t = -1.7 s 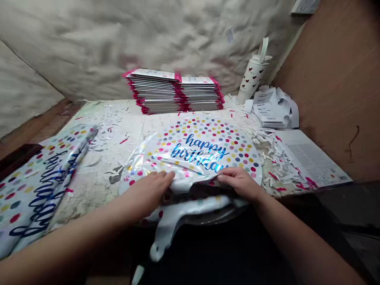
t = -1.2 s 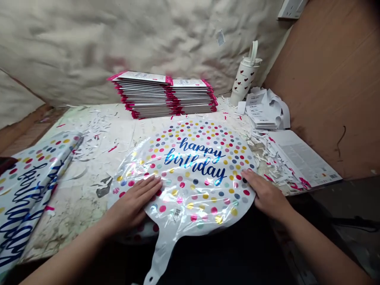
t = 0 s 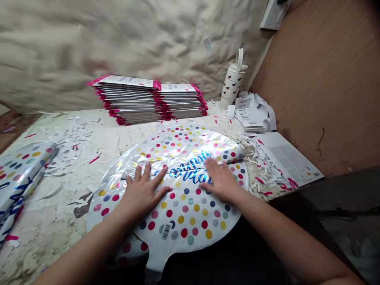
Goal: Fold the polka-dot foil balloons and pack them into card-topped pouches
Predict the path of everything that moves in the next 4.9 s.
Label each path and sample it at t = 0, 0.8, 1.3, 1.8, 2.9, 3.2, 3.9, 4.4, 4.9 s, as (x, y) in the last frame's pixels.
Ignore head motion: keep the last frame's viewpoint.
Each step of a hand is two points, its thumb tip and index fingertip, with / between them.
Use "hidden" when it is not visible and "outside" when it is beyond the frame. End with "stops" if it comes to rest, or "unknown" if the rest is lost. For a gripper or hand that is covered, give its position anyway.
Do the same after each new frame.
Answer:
polka-dot happy birthday foil balloon: (187, 158) (159, 145) (155, 152) (178, 122) (189, 187) (185, 186) (185, 181) (184, 182) (180, 181)
left hand: (168, 187)/(165, 168) (194, 188)/(189, 170) (140, 190)/(146, 183) (151, 194)/(150, 177) (162, 148)/(161, 143) (160, 145)/(162, 141) (205, 177)/(207, 161) (151, 152)/(151, 147) (146, 180)/(155, 176)
right hand: (204, 181)/(208, 160) (129, 188)/(126, 156) (149, 183)/(142, 171) (194, 130)/(189, 127) (213, 201)/(201, 197) (212, 196)/(201, 194) (218, 197)/(209, 196) (221, 194)/(211, 195) (222, 186)/(216, 191)

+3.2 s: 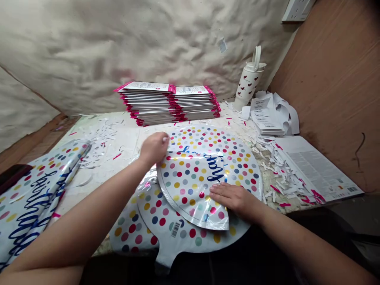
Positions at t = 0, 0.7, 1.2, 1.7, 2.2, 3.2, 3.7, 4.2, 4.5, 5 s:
polka-dot happy birthday foil balloon: (195, 186) (195, 182) (194, 182) (190, 181) (205, 165) (211, 177) (204, 185) (196, 191) (195, 190) (192, 191)
left hand: (173, 145)/(175, 141) (215, 179)/(218, 163) (164, 151)/(164, 147) (159, 177)/(167, 174) (176, 182)/(185, 179) (218, 186)/(225, 174) (203, 214)/(210, 196) (215, 200)/(217, 193) (212, 188)/(218, 171) (185, 185)/(191, 168)
right hand: (221, 199)/(210, 196) (228, 201)/(218, 200) (231, 199)/(220, 198) (232, 190)/(225, 195) (237, 150)/(237, 151) (233, 171)/(228, 168) (240, 194)/(230, 194) (232, 202)/(221, 196) (232, 201)/(228, 173) (232, 196)/(224, 199)

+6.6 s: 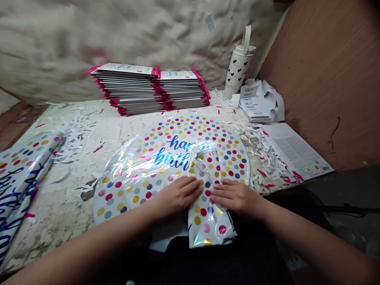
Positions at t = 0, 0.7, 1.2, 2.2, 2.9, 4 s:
polka-dot happy birthday foil balloon: (208, 198) (201, 164) (195, 150) (171, 159) (208, 142) (210, 153)
white printed pouch with pink trim: (296, 150) (296, 150) (305, 148) (208, 177) (199, 198) (198, 215)
left hand: (193, 198)/(206, 192) (186, 163)/(182, 163) (195, 165)/(192, 162) (164, 169)/(168, 161) (196, 228)/(206, 223) (210, 181)/(209, 184)
right hand: (222, 202)/(209, 203) (201, 178)/(200, 160) (287, 181)/(295, 150) (208, 207)/(206, 176) (211, 143)/(211, 138) (212, 152)/(206, 148)

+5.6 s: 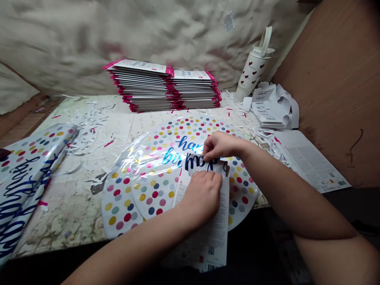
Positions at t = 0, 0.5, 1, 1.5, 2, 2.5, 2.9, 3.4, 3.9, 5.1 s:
polka-dot happy birthday foil balloon: (205, 165) (214, 140) (214, 157) hidden hidden hidden hidden hidden hidden hidden
white printed pouch with pink trim: (201, 220) (217, 135) (221, 146) (224, 198) (222, 196) (227, 202) (200, 166) (205, 180) (205, 171) (207, 176)
left hand: (215, 187)/(218, 187) (216, 168)/(231, 156) (209, 168)/(192, 126) (201, 169)/(200, 174) (209, 185)/(205, 194) (215, 187)/(212, 196) (204, 185)/(204, 177) (198, 210)/(205, 202) (199, 190)/(190, 175) (195, 183)/(194, 174)
right hand: (203, 164)/(202, 161) (231, 159)/(224, 152) (222, 169)/(223, 141) (237, 141)/(228, 154) (214, 179)/(208, 181) (223, 177)/(214, 175) (233, 191)/(230, 159) (228, 209)/(215, 200) (222, 197)/(211, 188) (235, 196)/(233, 198)

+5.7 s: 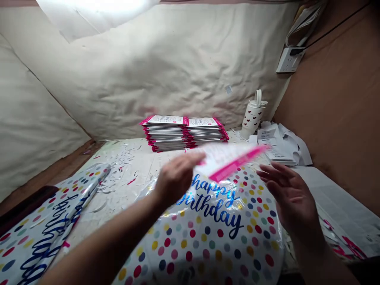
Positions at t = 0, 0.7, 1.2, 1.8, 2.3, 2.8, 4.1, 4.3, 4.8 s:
white printed pouch with pink trim: (229, 158) (166, 119) stops
polka-dot happy birthday foil balloon: (211, 210) (210, 207) (208, 210) (210, 216) (209, 195) (206, 182) (184, 178) (186, 177) (203, 155)
left hand: (194, 163)/(204, 156) (220, 237)/(216, 238) (218, 257)/(208, 261) (163, 248)/(183, 238) (159, 199)/(163, 203) (191, 220)/(192, 198) (199, 225)/(197, 221) (159, 206)/(164, 199) (175, 220)/(173, 197)
right hand: (266, 184)/(270, 167) (259, 268)/(240, 254) outside/(233, 258) (267, 282)/(238, 251) (264, 195)/(262, 200) (246, 170)/(256, 167) (173, 209)/(164, 190) (176, 207)/(173, 189) (216, 158)/(211, 154)

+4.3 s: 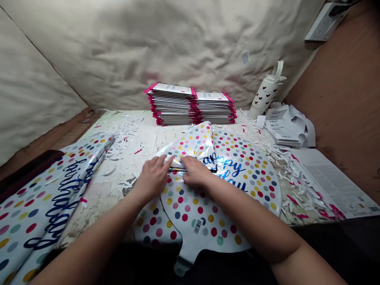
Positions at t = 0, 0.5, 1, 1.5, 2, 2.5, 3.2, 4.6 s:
polka-dot happy birthday foil balloon: (193, 149) (214, 128) (230, 188) (231, 190) (227, 172) (229, 175) (232, 198) (228, 173)
left hand: (169, 173)/(173, 167) (183, 185)/(181, 167) (174, 159)/(173, 153) (239, 189)/(243, 171) (203, 160)/(204, 152) (235, 209)/(232, 184) (225, 201)/(234, 187) (222, 171)/(221, 157)
right hand: (184, 174)/(181, 159) (229, 130)/(222, 127) (252, 206)/(240, 200) (260, 219)/(246, 212) (257, 175)/(259, 184) (256, 179)/(254, 167) (259, 209)/(278, 183) (221, 202)/(222, 173)

